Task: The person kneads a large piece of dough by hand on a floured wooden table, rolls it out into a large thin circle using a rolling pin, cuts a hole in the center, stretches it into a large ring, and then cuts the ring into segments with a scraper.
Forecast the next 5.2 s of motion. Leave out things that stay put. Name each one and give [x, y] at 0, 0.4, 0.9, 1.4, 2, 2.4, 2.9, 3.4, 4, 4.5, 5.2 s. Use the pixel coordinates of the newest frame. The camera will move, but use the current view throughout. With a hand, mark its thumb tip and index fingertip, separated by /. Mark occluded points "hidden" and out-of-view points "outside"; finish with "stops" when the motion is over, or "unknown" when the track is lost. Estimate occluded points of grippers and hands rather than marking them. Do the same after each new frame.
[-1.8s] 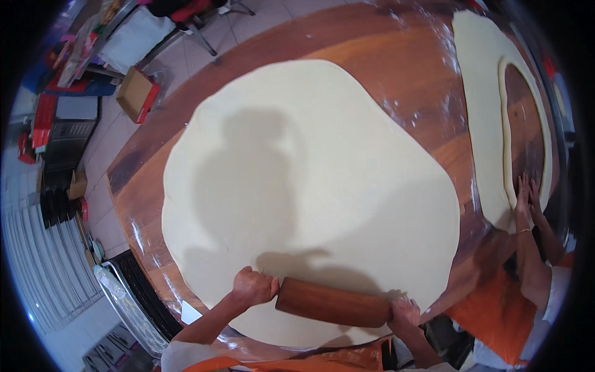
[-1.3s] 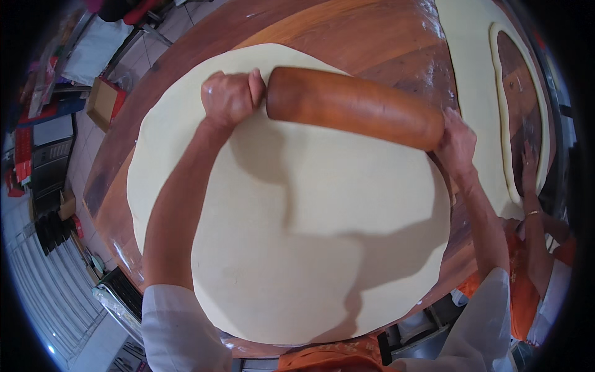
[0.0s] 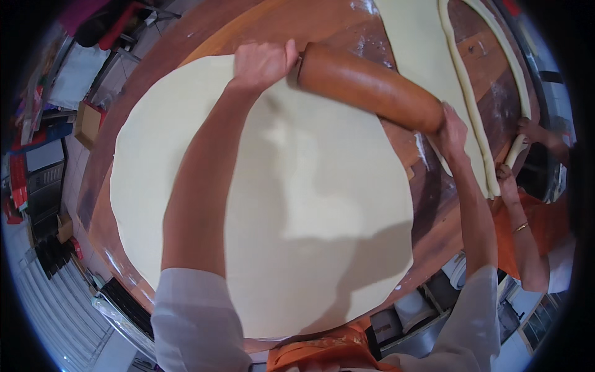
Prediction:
wooden rolling pin: [374, 86] [336, 284] [394, 137] [404, 239] [374, 266] [343, 320] [310, 306] [289, 317] [288, 346] [301, 330] [325, 260]
large round dough sheet: [260, 191] [260, 191] [260, 191] [260, 191] [260, 191] [260, 191] [260, 191] [260, 191] [260, 191] [260, 191] [255, 226]
left hand: [280, 57]/[267, 75] [271, 254]/[260, 265] [323, 81]/[301, 97] [344, 249]/[336, 256] [320, 260]/[304, 264] [297, 312]/[287, 315] [250, 297]/[241, 298] [232, 307]/[230, 314] [244, 341]/[241, 344] [251, 315]/[243, 319] [273, 343]/[272, 336]
right hand: [430, 127]/[433, 115] [389, 290]/[390, 279] [439, 172]/[445, 156] [453, 218]/[452, 210] [420, 267]/[426, 254] [384, 317]/[387, 309] [373, 304]/[374, 300] [348, 312]/[345, 302] [338, 341]/[334, 335] [347, 331]/[348, 325] [360, 300]/[366, 292]

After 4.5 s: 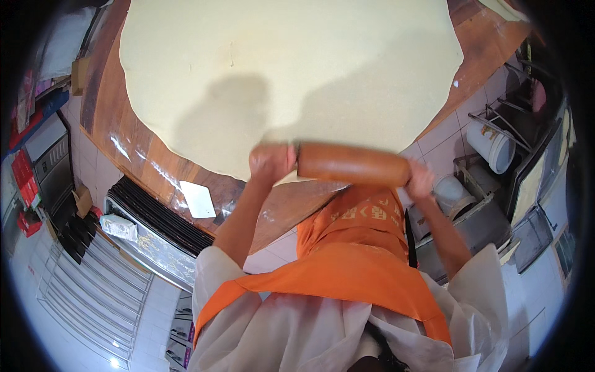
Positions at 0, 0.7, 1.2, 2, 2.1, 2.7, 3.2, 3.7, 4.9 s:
wooden rolling pin: [354, 165] [369, 57] [326, 92] [291, 175] [279, 89] [257, 166] [240, 190] [204, 130] [144, 116]
left hand: [290, 145]/[280, 158] [321, 190]/[320, 175] [287, 178]/[291, 163] [225, 172]/[220, 182] [200, 87]/[193, 108] [192, 151]/[189, 159] [180, 187]/[177, 199] [150, 125]/[150, 128] [149, 165]/[161, 172]
right hand: [406, 173]/[407, 162] [418, 104]/[423, 95] [390, 122]/[394, 113] [363, 181]/[361, 167] [369, 94]/[367, 84] [333, 180]/[335, 171] [312, 192]/[314, 179] [287, 141]/[284, 133] [134, 60]/[131, 63]

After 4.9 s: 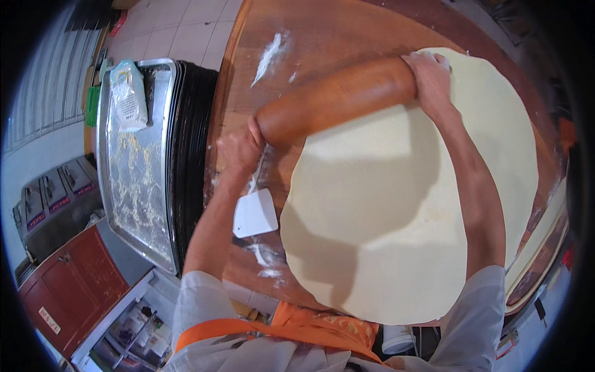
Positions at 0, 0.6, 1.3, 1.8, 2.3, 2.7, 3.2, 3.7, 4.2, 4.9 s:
wooden rolling pin: [335, 97] [416, 169] [426, 181] [462, 57] [483, 134] [500, 92] [494, 174] [526, 104] [503, 187] [496, 184]
left hand: [255, 118]/[249, 136] [341, 167]/[329, 182] [347, 160]/[328, 172] [408, 16]/[383, 26] [437, 84]/[418, 90] [467, 39]/[442, 41] [472, 116]/[459, 119] [507, 54]/[486, 47] [495, 129]/[484, 128] [485, 122]/[470, 122]
right hand: [413, 68]/[404, 61] [478, 156]/[476, 145] [485, 189]/[485, 181] [508, 91]/[509, 75] [518, 169]/[521, 164] [530, 133]/[532, 120] [511, 214]/[515, 208] [544, 148]/[546, 138] [509, 229]/[513, 226] [504, 226]/[508, 222]

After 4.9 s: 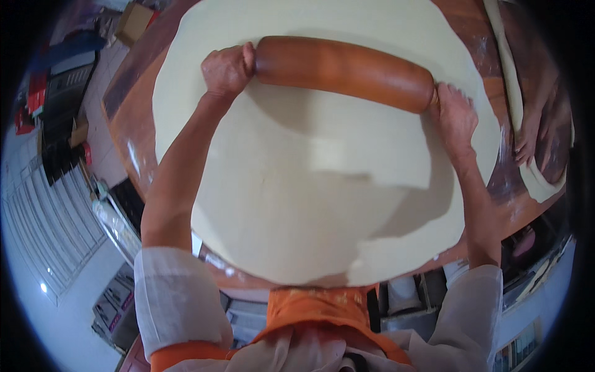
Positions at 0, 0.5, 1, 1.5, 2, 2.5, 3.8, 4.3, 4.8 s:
wooden rolling pin: [347, 69] [285, 278] [265, 278] [253, 305] [367, 219] [417, 34] [389, 313] [411, 325] [432, 301]
left hand: [249, 45]/[242, 63] [234, 238]/[230, 245] [218, 241]/[214, 245] [221, 269]/[218, 270] [301, 161]/[291, 170] outside [335, 286]/[321, 281] [381, 306]/[366, 300] [392, 319]/[391, 318]
right hand: [438, 100]/[439, 90] [351, 269]/[350, 266] [331, 272]/[333, 272] [302, 299]/[301, 295] [409, 234]/[414, 221] [484, 73]/[485, 68] [409, 308]/[412, 306] [426, 315]/[429, 312] [424, 305]/[427, 300]

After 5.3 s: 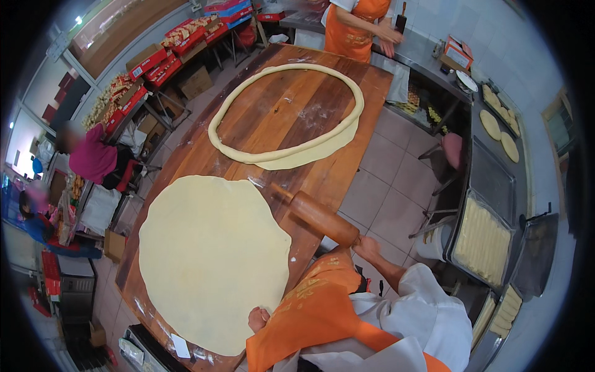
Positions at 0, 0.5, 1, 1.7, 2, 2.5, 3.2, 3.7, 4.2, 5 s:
wooden rolling pin: [324, 219] [328, 200] [322, 193] [319, 183] [305, 183] stops
left hand: [262, 310]/[262, 313] [281, 310]/[280, 312] [291, 301]/[288, 301] [278, 325]/[275, 325] [235, 314]/[221, 314] [220, 315]/[208, 316] [209, 263]/[206, 258] [216, 279]/[209, 269] [217, 272]/[208, 263] [205, 263]/[192, 261]
right hand: [354, 243]/[357, 240] [351, 232]/[353, 227] [354, 215]/[354, 213] [357, 208]/[355, 199] [262, 259]/[255, 254] [206, 251]/[204, 253] [211, 251]/[205, 252] [222, 260]/[212, 261] [216, 264]/[208, 259] [213, 252]/[203, 249]

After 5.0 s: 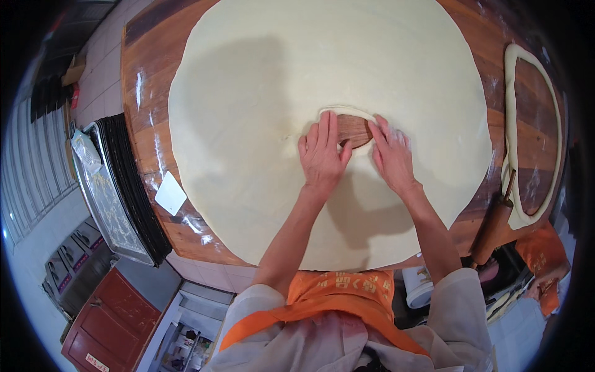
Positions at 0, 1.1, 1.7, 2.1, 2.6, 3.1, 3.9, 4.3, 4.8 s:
left hand: [350, 142]/[332, 115] [347, 154]/[322, 115] [342, 182]/[347, 157] [371, 144]/[377, 117] [309, 184]/[324, 158] [334, 125]/[319, 96] [356, 116]/[331, 91] [330, 62]/[302, 39] [338, 78]/[331, 54]
right hand: [379, 146]/[372, 124] [356, 134]/[354, 103] [364, 175]/[359, 155] [357, 156]/[353, 141] [396, 168]/[383, 152] [398, 170]/[388, 152] [346, 71]/[346, 49] [350, 49]/[355, 25] [373, 77]/[369, 50]

